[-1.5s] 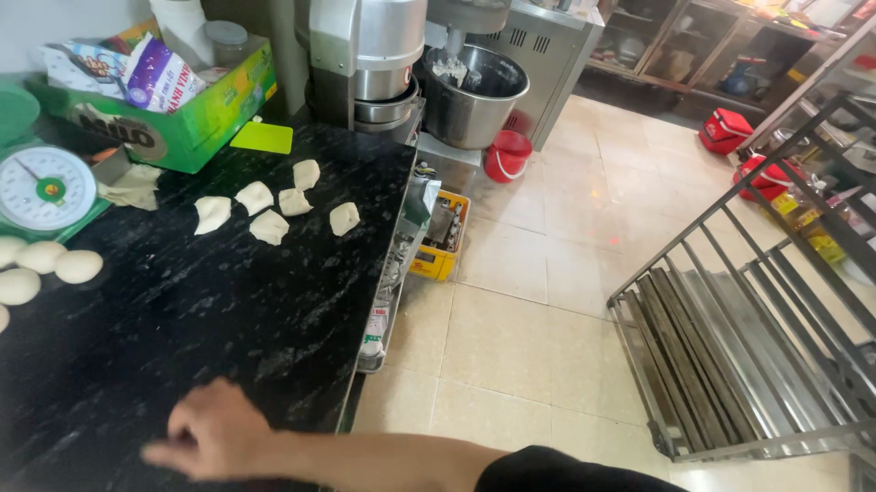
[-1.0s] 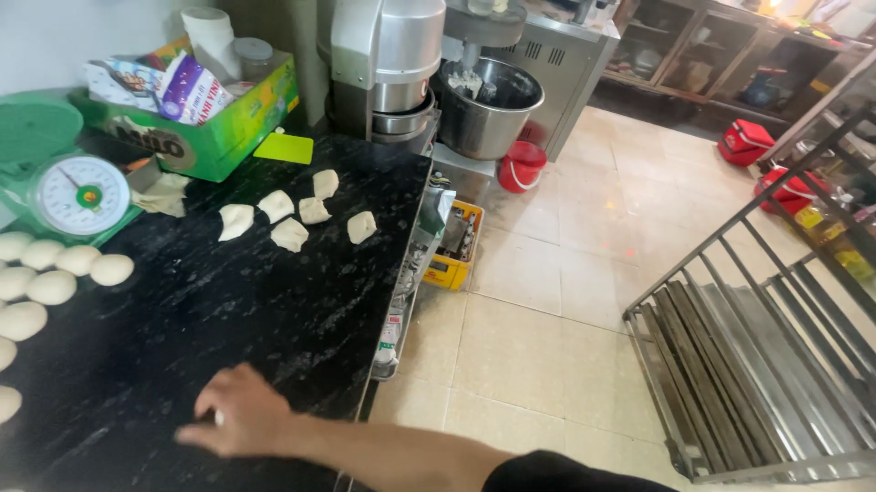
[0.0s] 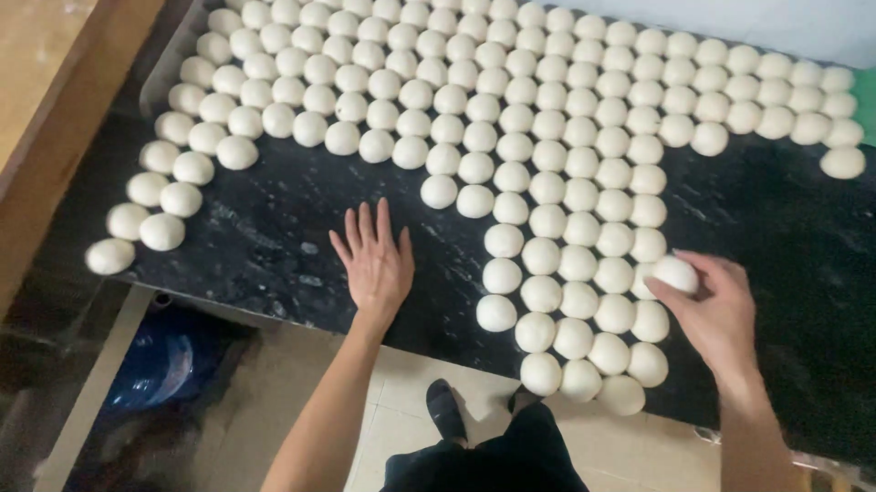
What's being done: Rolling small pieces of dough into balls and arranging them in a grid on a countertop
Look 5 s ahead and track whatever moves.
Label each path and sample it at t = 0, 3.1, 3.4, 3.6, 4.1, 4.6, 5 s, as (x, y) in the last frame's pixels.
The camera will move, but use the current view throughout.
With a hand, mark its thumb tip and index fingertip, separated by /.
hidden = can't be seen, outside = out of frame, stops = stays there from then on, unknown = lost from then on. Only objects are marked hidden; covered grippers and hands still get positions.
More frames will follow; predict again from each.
dough ball: (673, 276) (391, 184) stops
dough piece: hidden (744, 344) (791, 342) (736, 325) (714, 298) (709, 290) (740, 272)
right hand: (645, 287)/(673, 258) (706, 325)/(721, 330) (745, 317)/(766, 326) (708, 304)/(726, 312) (692, 281)/(714, 290) (687, 273)/(702, 278) (720, 257)/(734, 265)

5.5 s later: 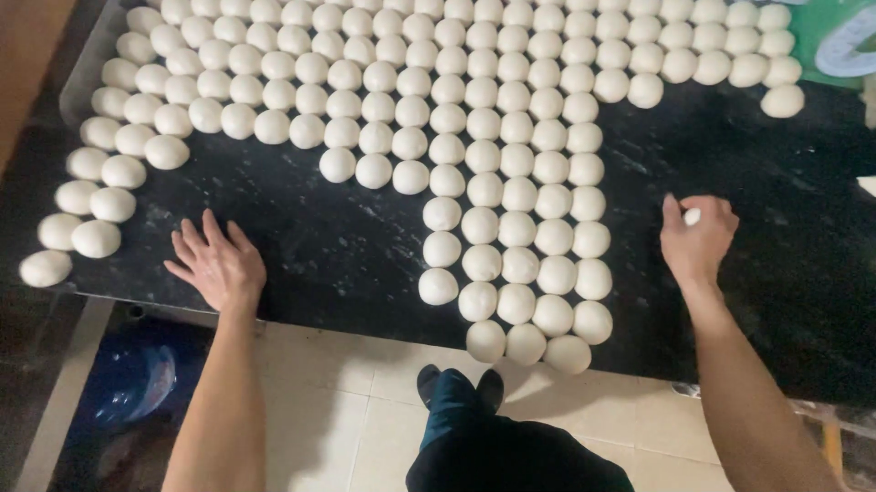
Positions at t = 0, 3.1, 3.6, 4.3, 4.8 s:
dough piece: (693, 216) (399, 212) stops
dough piece: hidden (714, 233) (714, 235) (660, 229) (670, 222)
right hand: (676, 210)/(691, 214) (666, 222)/(694, 227) (668, 225)/(692, 228) (627, 222)/(652, 222) (638, 212)/(659, 214)

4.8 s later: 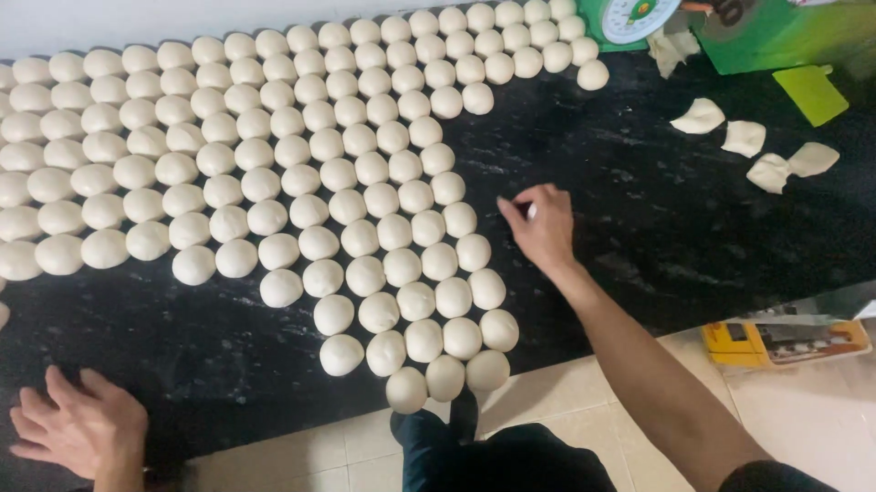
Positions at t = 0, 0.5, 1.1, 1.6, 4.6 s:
dough piece: (531, 210) (537, 205) (571, 220) (288, 273) hidden
left hand: (96, 392)/(68, 386) (92, 375)/(57, 374) (92, 374)/(52, 371) (93, 372)/(51, 369) unknown
right hand: (509, 206)/(526, 202) (520, 196)/(532, 197) (558, 230)/(576, 202) (300, 294)/(278, 255) (557, 279)/(556, 273)

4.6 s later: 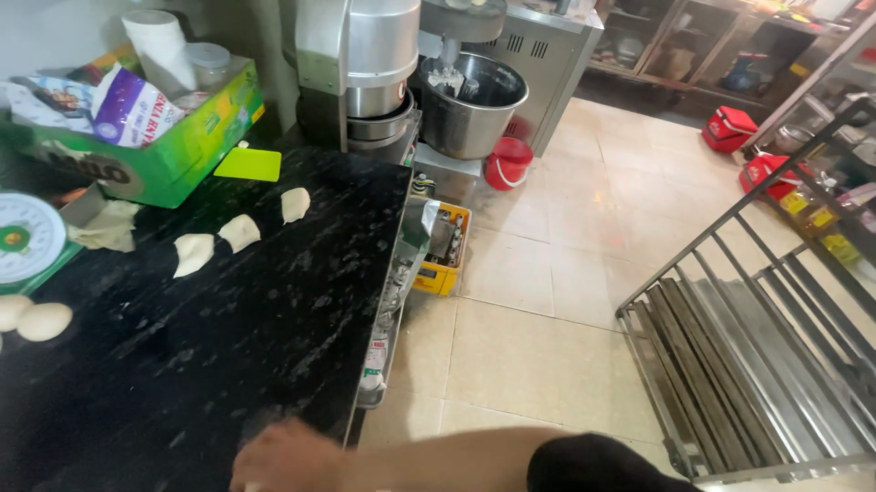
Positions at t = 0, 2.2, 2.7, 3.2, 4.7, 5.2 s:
dough piece: hidden outside outside (200, 435) outside outside
right hand: (244, 485)/(243, 473) outside outside (169, 481)/(164, 456) (75, 382)/(64, 368) (242, 235)/(243, 203)

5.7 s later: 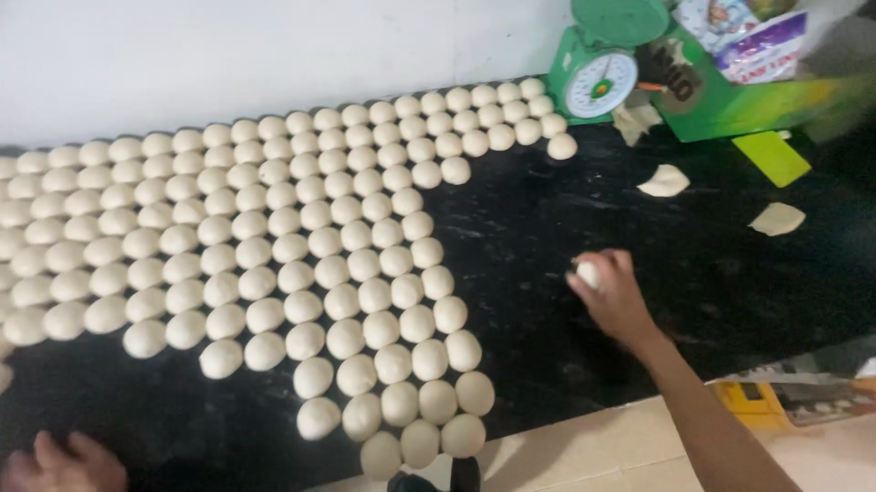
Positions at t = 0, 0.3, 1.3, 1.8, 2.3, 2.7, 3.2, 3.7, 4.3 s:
dough piece: (589, 275) (541, 273) (533, 317) (515, 330) (496, 325) (487, 280) (488, 269) (508, 248) (273, 284)
left hand: (83, 441)/(51, 440) (82, 437)/(43, 437) (73, 440)/(35, 439) (74, 441)/(37, 440) (72, 443)/(34, 441) (77, 437)/(40, 436) (73, 439)/(36, 436) stops
right hand: (583, 278)/(589, 259) (517, 273)/(537, 259) (515, 307)/(527, 299) (501, 321)/(507, 311) (484, 321)/(489, 310) (470, 279)/(483, 272) (468, 268)/(483, 266) (493, 250)/(505, 245) (270, 313)/(259, 272)

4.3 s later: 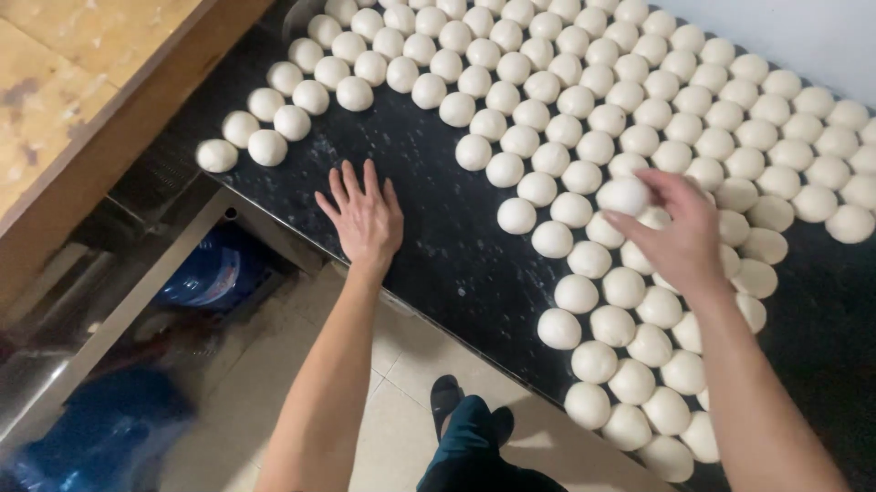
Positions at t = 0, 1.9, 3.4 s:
dough piece: (624, 197) (426, 130) hidden
right hand: (612, 220)/(637, 180) outside (785, 443)/(805, 450)

